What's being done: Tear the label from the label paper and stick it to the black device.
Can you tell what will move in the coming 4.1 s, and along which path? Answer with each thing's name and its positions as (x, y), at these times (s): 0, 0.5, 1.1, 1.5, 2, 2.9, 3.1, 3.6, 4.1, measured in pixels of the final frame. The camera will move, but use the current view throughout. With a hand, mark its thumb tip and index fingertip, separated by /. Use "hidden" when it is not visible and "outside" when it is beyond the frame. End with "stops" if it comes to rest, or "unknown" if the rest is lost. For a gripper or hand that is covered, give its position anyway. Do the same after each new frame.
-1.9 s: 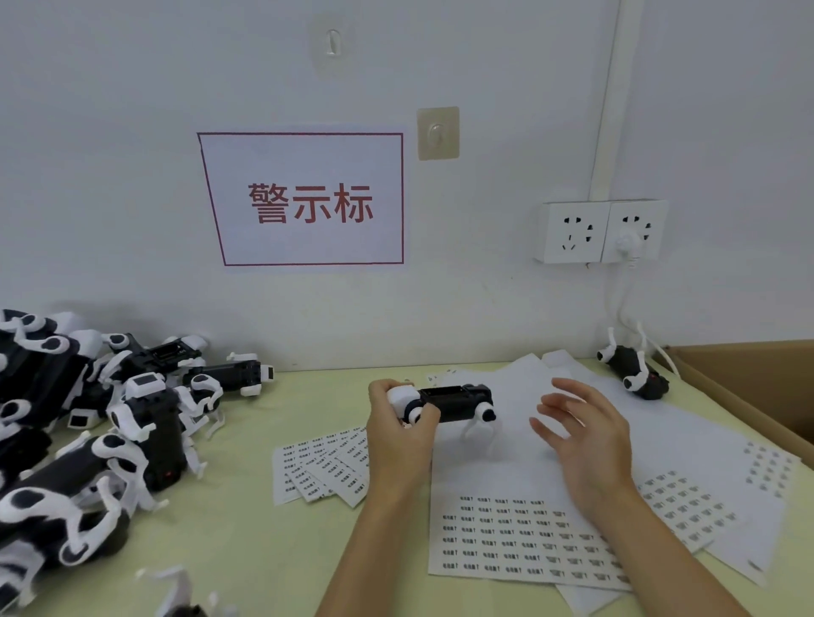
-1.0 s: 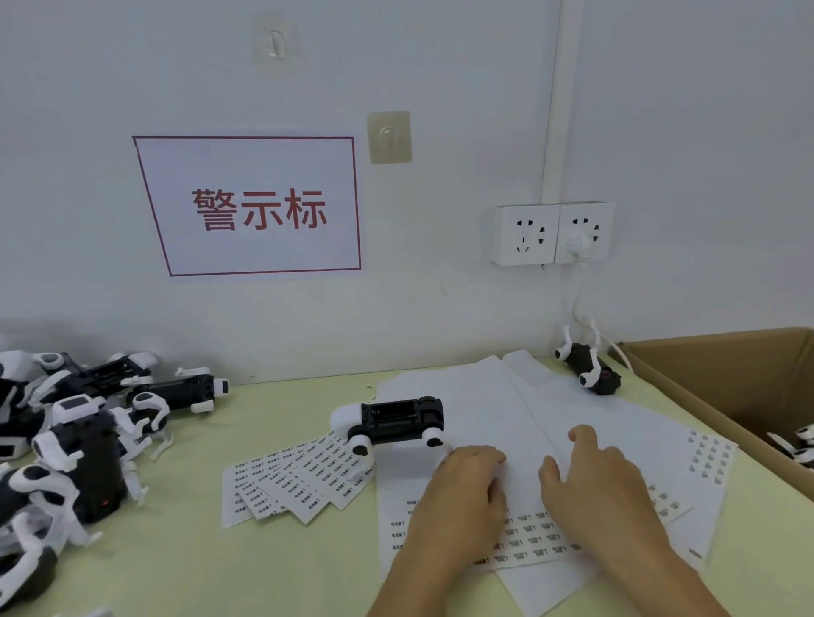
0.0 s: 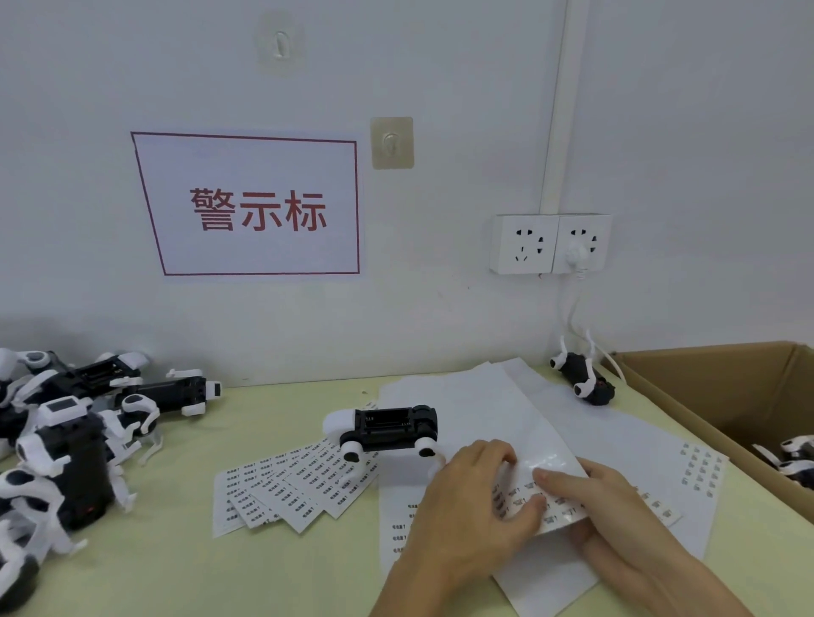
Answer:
black and white robot dog toy: (385, 429) (385, 429) (385, 429) (385, 429) (385, 429) (385, 429) (385, 429) (383, 421) (389, 383)
small white label sticker: hidden hidden hidden hidden hidden (550, 468) (556, 458) (505, 435) (407, 370)
left hand: (546, 496)/(524, 465) (544, 495)/(528, 466) (528, 477)/(532, 488) (529, 477)/(535, 489) (501, 465)/(508, 475) (547, 484)/(559, 467) (508, 439)/(517, 407) (392, 440)/(377, 416) (410, 393)/(400, 375)
right hand: (533, 481)/(517, 472) (539, 499)/(526, 477) (532, 489)/(526, 477) (528, 485)/(527, 484) (544, 486)/(569, 441) (547, 464)/(538, 486) (554, 456)/(548, 472) (514, 443)/(502, 447) (410, 362)/(411, 377)

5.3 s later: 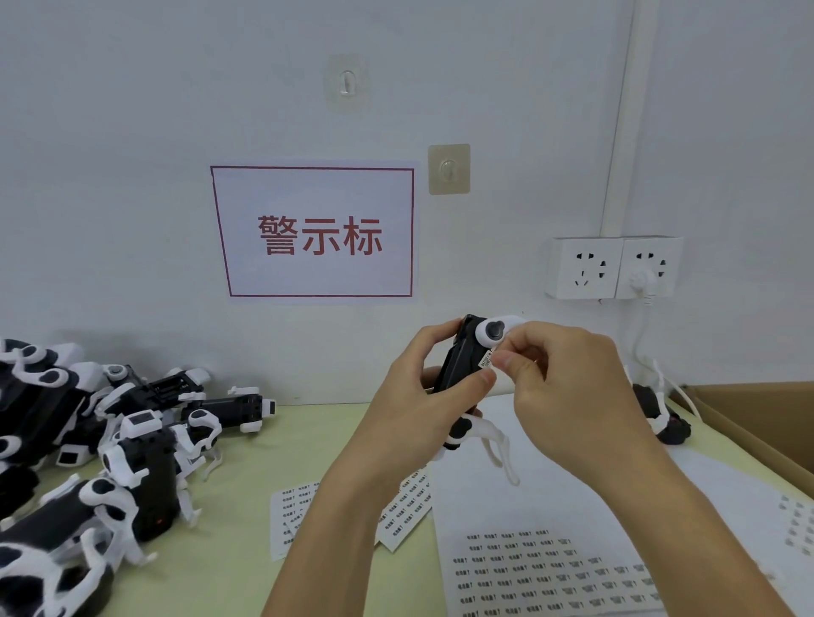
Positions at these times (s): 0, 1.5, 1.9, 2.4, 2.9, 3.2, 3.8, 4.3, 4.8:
black and white robot dog toy: (460, 375) (450, 374) (446, 374) (445, 369) (436, 366) (443, 366) (444, 365) (426, 403) (458, 376)
small white label sticker: (487, 357) (478, 356) (474, 358) (464, 347) (455, 344) (458, 343) (462, 341) (448, 381) (487, 376)
left hand: (491, 371)/(481, 319) (475, 362)/(471, 316) (472, 365)/(471, 319) (453, 348)/(460, 309) (438, 352)/(461, 302) (444, 355)/(464, 302) (439, 354)/(470, 308) (423, 386)/(474, 359) (425, 344)/(436, 339)
right hand: (498, 353)/(497, 376) (489, 348)/(486, 371) (482, 350)/(476, 365) (478, 346)/(464, 385) (451, 343)/(435, 359) (454, 342)/(438, 361) (455, 370)/(444, 360) (488, 429)/(488, 307) (489, 398)/(493, 357)

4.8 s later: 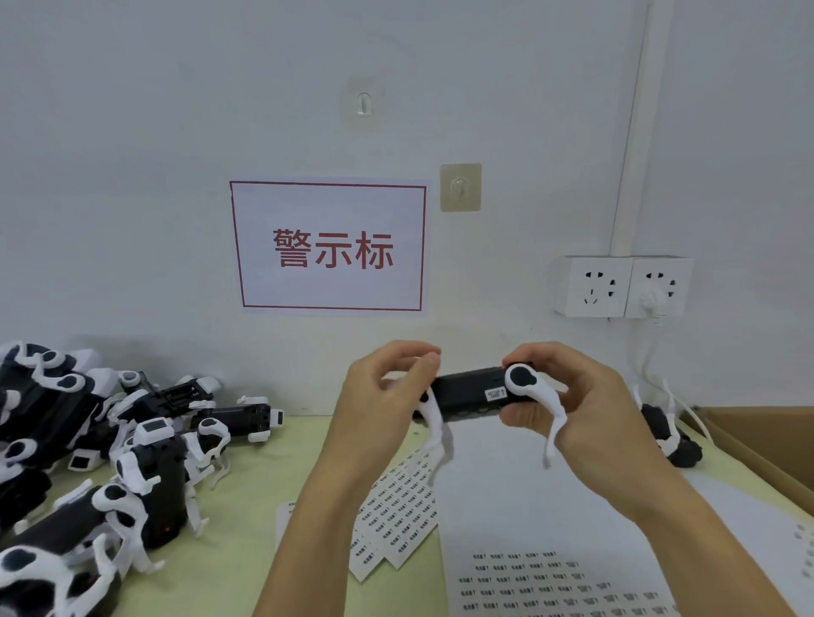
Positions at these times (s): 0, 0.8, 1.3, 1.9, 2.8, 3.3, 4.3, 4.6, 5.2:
black and white robot dog toy: (468, 393) (473, 375) (527, 454) hidden hidden hidden hidden hidden hidden
black and white robot dog toy: (237, 421) (237, 421) (237, 421) (237, 421) (261, 408) (446, 350) (375, 456) stops
left hand: (435, 360)/(446, 355) (436, 352)/(433, 332) (439, 375)/(441, 390) (424, 405)/(430, 411) (280, 415)/(290, 398) (415, 326)/(407, 327) (361, 428)/(341, 381) (542, 451)/(545, 416) (598, 552)/(555, 480)
right hand: (498, 416)/(502, 375) (534, 407)/(508, 355) (563, 455)/(536, 467) (631, 467)/(607, 448) (589, 478)/(567, 465) (587, 456)/(567, 445) (630, 497)/(634, 500) (589, 511)/(605, 493) (636, 545)/(617, 548)

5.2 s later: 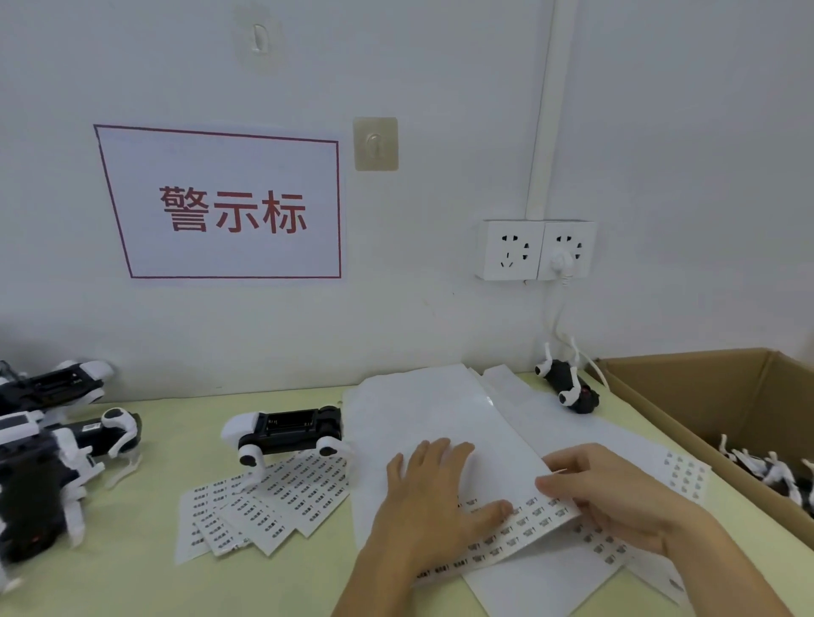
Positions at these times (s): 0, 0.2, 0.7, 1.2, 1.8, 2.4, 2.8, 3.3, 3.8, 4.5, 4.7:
black and white robot dog toy: (287, 431) (287, 431) (287, 431) (287, 431) (287, 431) (287, 431) (287, 431) (289, 430) (363, 416) (380, 395) (377, 393)
large white label sheet: (445, 473) (443, 478) (449, 488) (465, 473) stops
small white label sticker: hidden hidden hidden hidden hidden hidden hidden (429, 432) (401, 402) (408, 385) (404, 384)
left hand: (505, 499)/(471, 437) (505, 501)/(478, 440) (538, 504)/(526, 465) (542, 488)/(543, 490) (542, 482)/(539, 494) (456, 459)/(458, 459) (410, 476)/(411, 462) (296, 452)/(308, 406) (387, 421)/(386, 399) (413, 395)/(423, 340) (411, 388)/(420, 338)
right hand: (538, 488)/(522, 492) (535, 498)/(523, 508) (548, 501)/(529, 495) (548, 500)/(541, 474) (550, 494)/(547, 471) (475, 439)/(450, 447) (414, 430)/(419, 453) (436, 427)/(420, 438) (402, 397)/(401, 415) (417, 381)/(408, 389) (414, 381)/(408, 400)

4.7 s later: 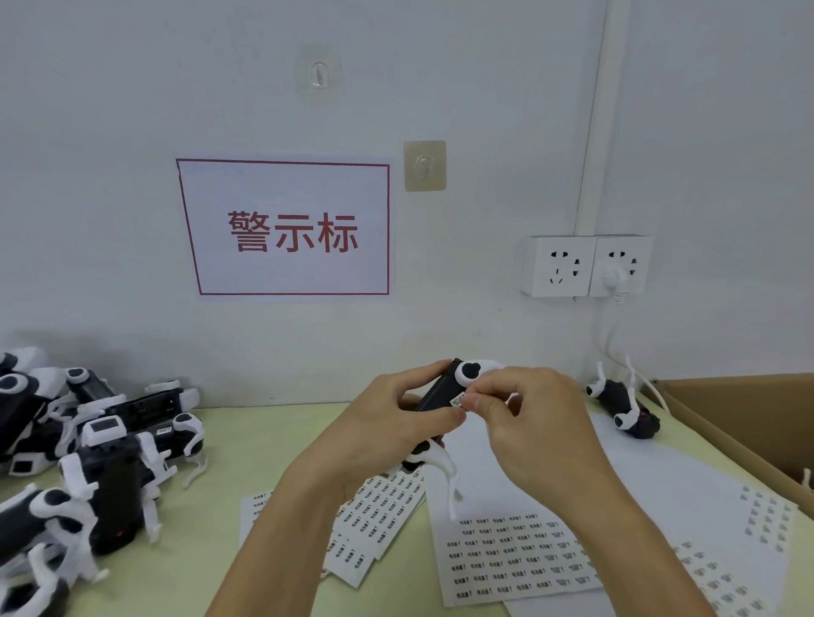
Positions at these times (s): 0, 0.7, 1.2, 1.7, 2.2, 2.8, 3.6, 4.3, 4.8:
black and white robot dog toy: (435, 410) (428, 406) (423, 409) (427, 407) (425, 407) (424, 398) (431, 388) (443, 432) (462, 368)
small white label sticker: (458, 401) (450, 399) (447, 400) (450, 396) (450, 396) (452, 388) (459, 411) (466, 434) (480, 383)
left hand: (466, 406)/(476, 356) (456, 400)/(463, 353) (453, 401)/(460, 356) (454, 388)/(465, 350) (446, 391)/(465, 355) (442, 381)/(458, 344) (438, 394)/(460, 331) (449, 444)/(459, 372) (426, 353)/(418, 341)
right hand: (468, 398)/(463, 417) (461, 392)/(457, 410) (459, 392)/(453, 409) (459, 388)/(455, 407) (459, 390)/(453, 409) (470, 387)/(461, 415) (447, 376)/(442, 395) (474, 411)/(461, 380) (481, 401)/(493, 367)

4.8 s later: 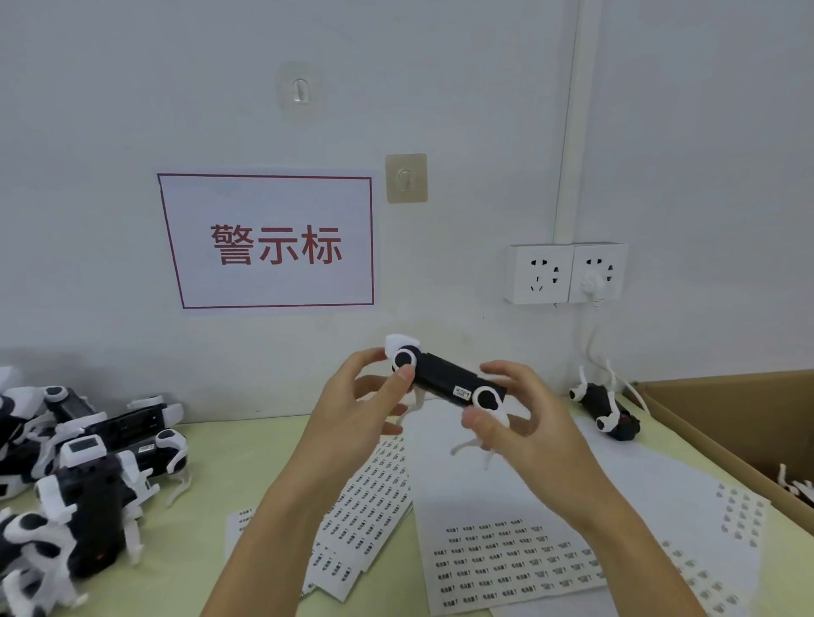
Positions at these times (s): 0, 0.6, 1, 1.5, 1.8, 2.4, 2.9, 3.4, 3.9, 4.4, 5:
black and white robot dog toy: (444, 378) outside hidden hidden hidden hidden hidden hidden hidden hidden hidden
black and white robot dog toy: (155, 455) (155, 455) (155, 455) (164, 441) (323, 364) (485, 446) (465, 448) (466, 436) (473, 432) (468, 432) (479, 453)
left hand: (409, 363)/(401, 351) (372, 381)/(384, 381) (316, 393)/(308, 373) (185, 441)/(178, 430) (334, 374)/(318, 365) (489, 436)/(468, 389) (429, 424)/(432, 434) (426, 419)/(434, 412) (429, 424)/(423, 417) (423, 424)/(423, 406) (427, 423)/(432, 428)
right hand: (463, 409)/(475, 376) (666, 427)/(646, 433) (597, 468)/(574, 459) (596, 460)/(573, 457) (561, 436)/(543, 426) (497, 434)/(480, 435) (498, 439)/(469, 440) (487, 474)/(485, 424) (516, 424)/(479, 430) (508, 427)/(475, 438) (489, 453)/(482, 445)

